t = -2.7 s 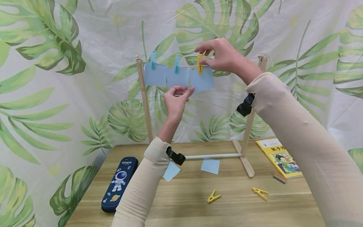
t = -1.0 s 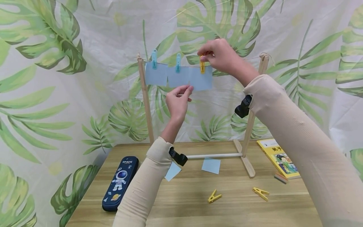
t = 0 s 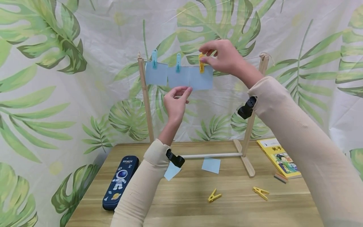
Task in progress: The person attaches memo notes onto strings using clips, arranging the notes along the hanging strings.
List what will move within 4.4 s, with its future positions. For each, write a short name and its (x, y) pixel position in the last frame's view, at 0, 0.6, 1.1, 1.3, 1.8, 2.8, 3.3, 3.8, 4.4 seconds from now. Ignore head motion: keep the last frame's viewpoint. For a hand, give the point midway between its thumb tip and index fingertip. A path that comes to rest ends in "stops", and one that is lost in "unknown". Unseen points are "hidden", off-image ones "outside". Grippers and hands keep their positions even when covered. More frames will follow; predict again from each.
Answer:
left hand: (183, 88) (184, 118) (193, 149) (197, 156) (204, 161) (202, 165) (202, 166) (202, 170) (204, 165)
right hand: (194, 58) (216, 83) (215, 136) (213, 155) (213, 182) (209, 192) stops

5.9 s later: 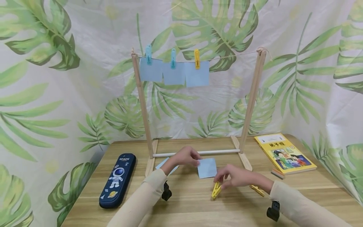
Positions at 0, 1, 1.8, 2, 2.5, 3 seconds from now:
blue memo note: (207, 168) (204, 162) (211, 126) (212, 117) (216, 91) (214, 78)
yellow clothespin: (217, 190) (223, 168) (229, 124) (231, 110) (230, 74) (228, 52)
left hand: (194, 161) (187, 156) (192, 127) (194, 120) (197, 98) (197, 88)
right hand: (210, 184) (217, 162) (222, 118) (224, 103) (225, 67) (224, 43)

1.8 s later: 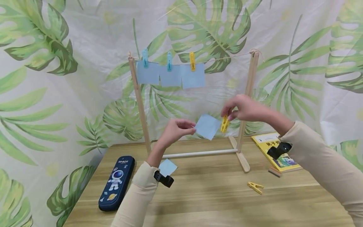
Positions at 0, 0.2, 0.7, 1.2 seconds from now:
blue memo note: (208, 127) (209, 117) (211, 92) (209, 79)
yellow clothespin: (225, 124) (226, 110) (224, 75) (221, 54)
left hand: (189, 128) (191, 121) (194, 99) (193, 89)
right hand: (218, 118) (219, 104) (219, 69) (218, 46)

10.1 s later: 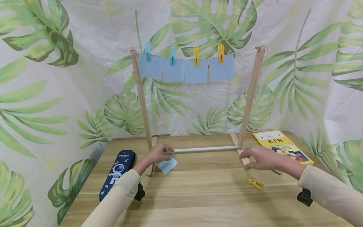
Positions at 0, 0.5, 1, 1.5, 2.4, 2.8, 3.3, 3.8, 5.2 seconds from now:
blue memo note: (167, 165) (168, 165) (166, 165) (165, 168) (195, 139) (211, 119) (230, 92) (244, 73) (246, 64)
yellow clothespin: (256, 184) (254, 182) (255, 183) (253, 183) (248, 163) (249, 136) (259, 96) (269, 57) (250, 44)
left hand: (166, 154) (167, 161) (166, 161) (165, 161) (179, 134) (194, 115) (210, 89) (222, 74) (227, 65)
right hand: (234, 162) (244, 183) (249, 187) (249, 185) (239, 161) (240, 135) (251, 94) (264, 51) (243, 37)

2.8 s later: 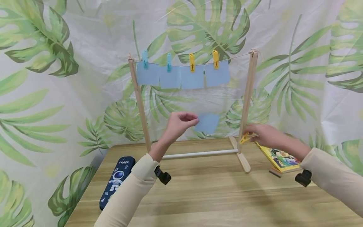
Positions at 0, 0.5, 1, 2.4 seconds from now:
blue memo note: (207, 123) (224, 96) (237, 77) (238, 69)
yellow clothespin: (246, 138) (254, 99) (261, 61) (242, 50)
left hand: (192, 119) (206, 94) (217, 78) (222, 70)
right hand: (238, 138) (246, 97) (256, 55) (236, 43)

